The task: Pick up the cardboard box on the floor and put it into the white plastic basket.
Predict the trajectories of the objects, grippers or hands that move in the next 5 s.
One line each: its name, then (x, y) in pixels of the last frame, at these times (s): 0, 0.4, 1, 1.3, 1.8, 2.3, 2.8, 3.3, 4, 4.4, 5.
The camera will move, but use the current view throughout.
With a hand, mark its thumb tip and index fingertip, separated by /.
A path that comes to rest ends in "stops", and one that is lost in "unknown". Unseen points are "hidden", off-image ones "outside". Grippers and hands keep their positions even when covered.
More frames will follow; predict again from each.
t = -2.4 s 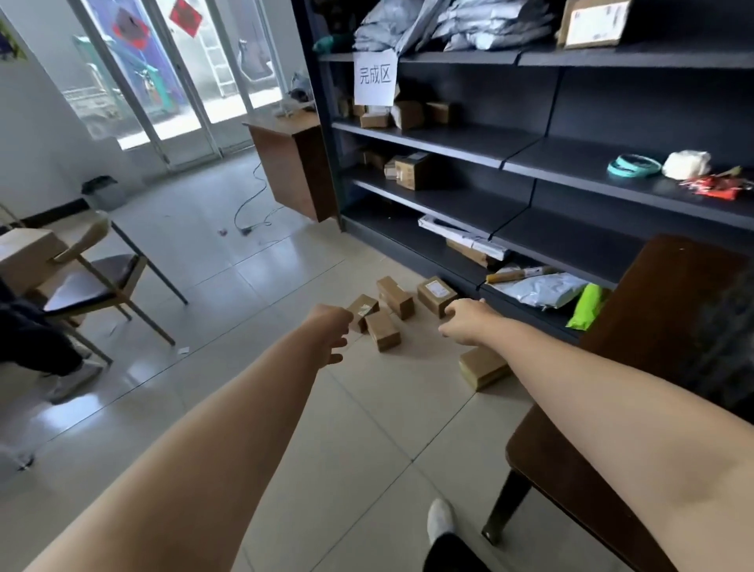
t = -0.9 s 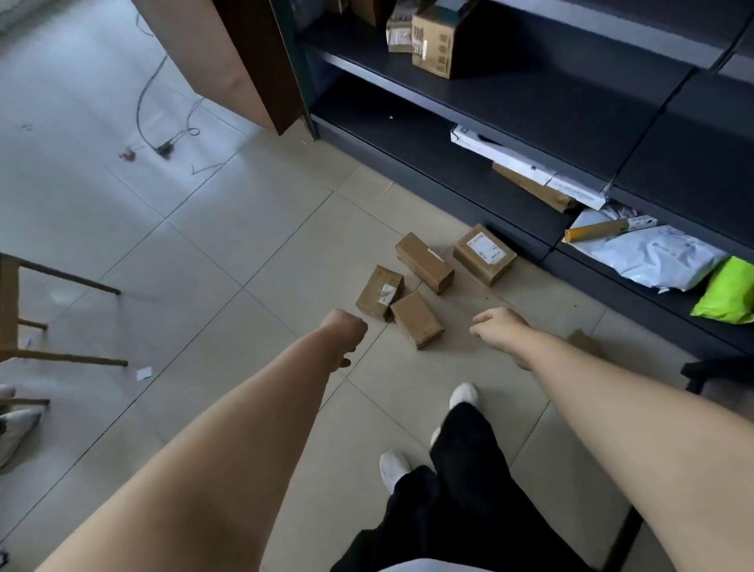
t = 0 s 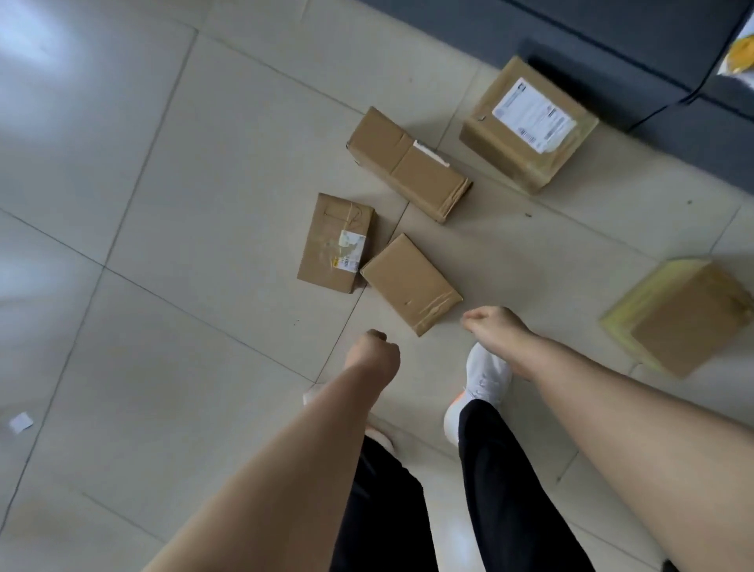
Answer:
small flat cardboard box with shipping label: (411, 283) (408, 280) (404, 307) (393, 307) (407, 302) (370, 292) (332, 241) (368, 349) (501, 322) hidden hidden
small cardboard box with handwriting: (337, 243) (337, 243) (337, 243) (337, 243) (337, 243) (337, 243) hidden hidden (373, 468) outside hidden
left hand: (386, 350)/(384, 336) (426, 279)/(392, 288) (391, 291)/(391, 303) (372, 291)/(383, 303) (368, 285)/(379, 289) (329, 247)/(345, 271) (297, 204)/(333, 236) (326, 320)/(358, 350) unknown
right hand: (466, 324)/(467, 328) (449, 274)/(445, 274) (430, 291)/(427, 305) (404, 293)/(430, 286) (424, 298)/(424, 306) (404, 283)/(391, 299) (338, 235)/(335, 241) (373, 321)/(361, 347) (713, 341)/(494, 325) unknown

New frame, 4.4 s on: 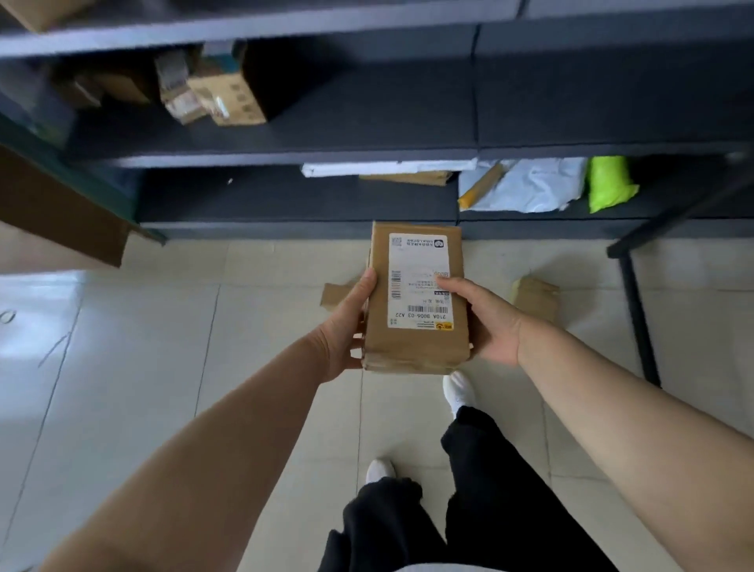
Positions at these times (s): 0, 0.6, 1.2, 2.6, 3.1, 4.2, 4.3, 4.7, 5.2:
small flat cardboard box with shipping label: (417, 292) outside hidden hidden hidden hidden hidden hidden hidden
small cardboard box with handwriting: (410, 367) (632, 466) hidden hidden hidden hidden hidden hidden hidden
left hand: (377, 267)/(395, 306) outside unknown
right hand: (430, 285)/(416, 302) outside unknown

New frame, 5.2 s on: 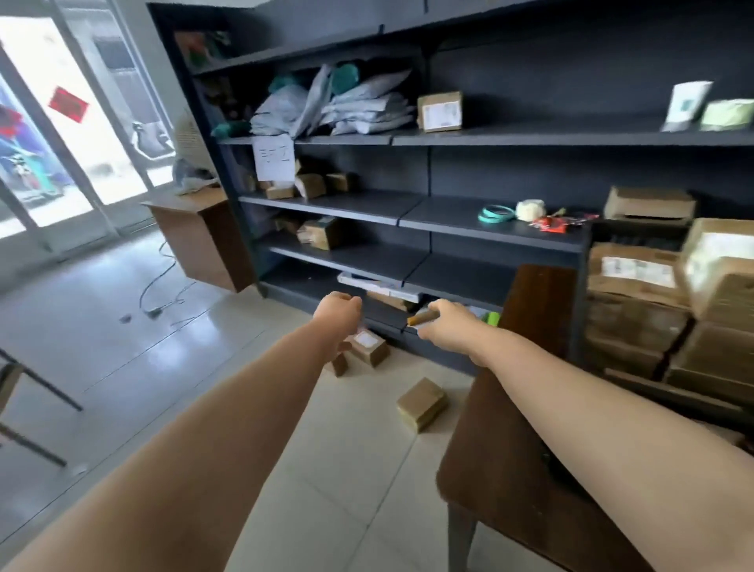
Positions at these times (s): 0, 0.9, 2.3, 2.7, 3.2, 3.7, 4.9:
long cardboard box with red-marked label: (337, 363) (337, 363) (337, 363) (337, 363) (325, 362) (317, 377) (351, 367)
left hand: (357, 303)/(358, 302) (300, 321)/(300, 320) (304, 289)/(304, 295) (323, 318)/(322, 323) (334, 340)/(324, 352) (325, 356)/(312, 367) (335, 346)/(341, 352)
right hand: (417, 328)/(425, 309) (341, 324)/(347, 320) (338, 288)/(341, 292) (353, 311)/(355, 315) (344, 341)/(343, 345) (353, 348)/(352, 345) (360, 333)/(360, 351)

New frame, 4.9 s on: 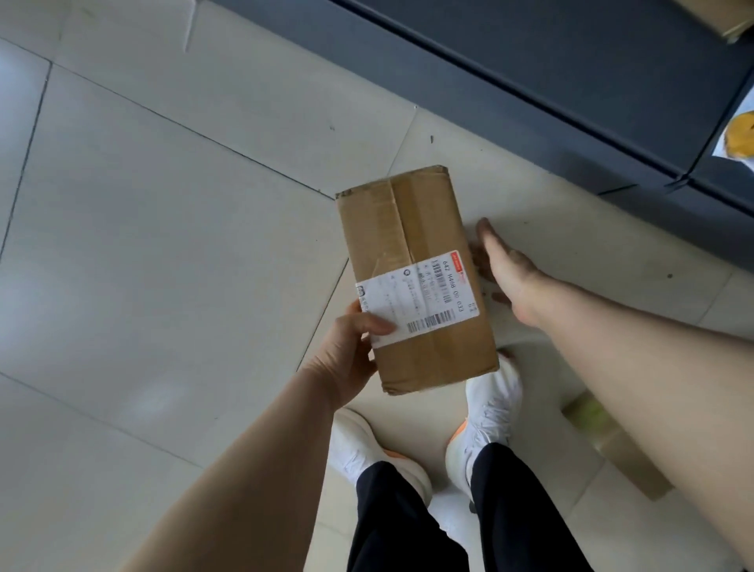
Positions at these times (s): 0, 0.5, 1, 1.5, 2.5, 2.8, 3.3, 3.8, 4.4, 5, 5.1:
long cardboard box with red-marked label: (417, 281) (408, 288) (319, 379) hidden hidden hidden hidden hidden hidden hidden hidden
wide taped cardboard box with large label: (477, 262) (476, 319) (458, 376) outside hidden hidden hidden hidden hidden hidden hidden
left hand: (392, 333)/(402, 299) (347, 260)/(395, 292) outside/(229, 508) unknown
right hand: (475, 213)/(458, 251) (466, 255)/(423, 297) unknown

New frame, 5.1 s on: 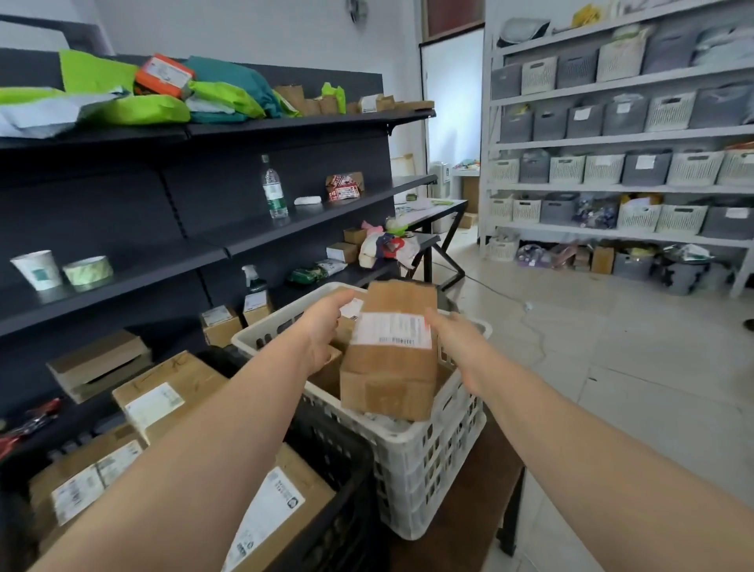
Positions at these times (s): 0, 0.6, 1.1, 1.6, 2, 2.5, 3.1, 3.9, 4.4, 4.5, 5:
left hand: (363, 285)/(351, 311) (286, 375)/(283, 380) outside unknown
right hand: (426, 308)/(430, 313) (370, 404)/(372, 385) outside unknown

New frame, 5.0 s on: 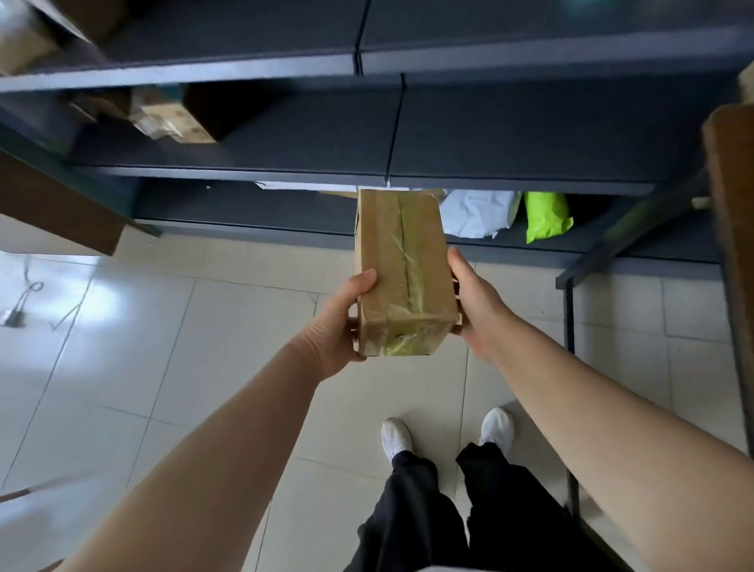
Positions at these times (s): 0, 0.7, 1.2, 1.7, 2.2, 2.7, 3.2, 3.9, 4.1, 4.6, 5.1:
cardboard box with yellow tape: (404, 272) (368, 260) (551, 558) hidden hidden hidden hidden hidden hidden hidden hidden
left hand: (381, 275)/(388, 288) (293, 243)/(308, 256) outside/(515, 506) unknown
right hand: (446, 241)/(425, 267) (371, 306)/(428, 266) outside unknown

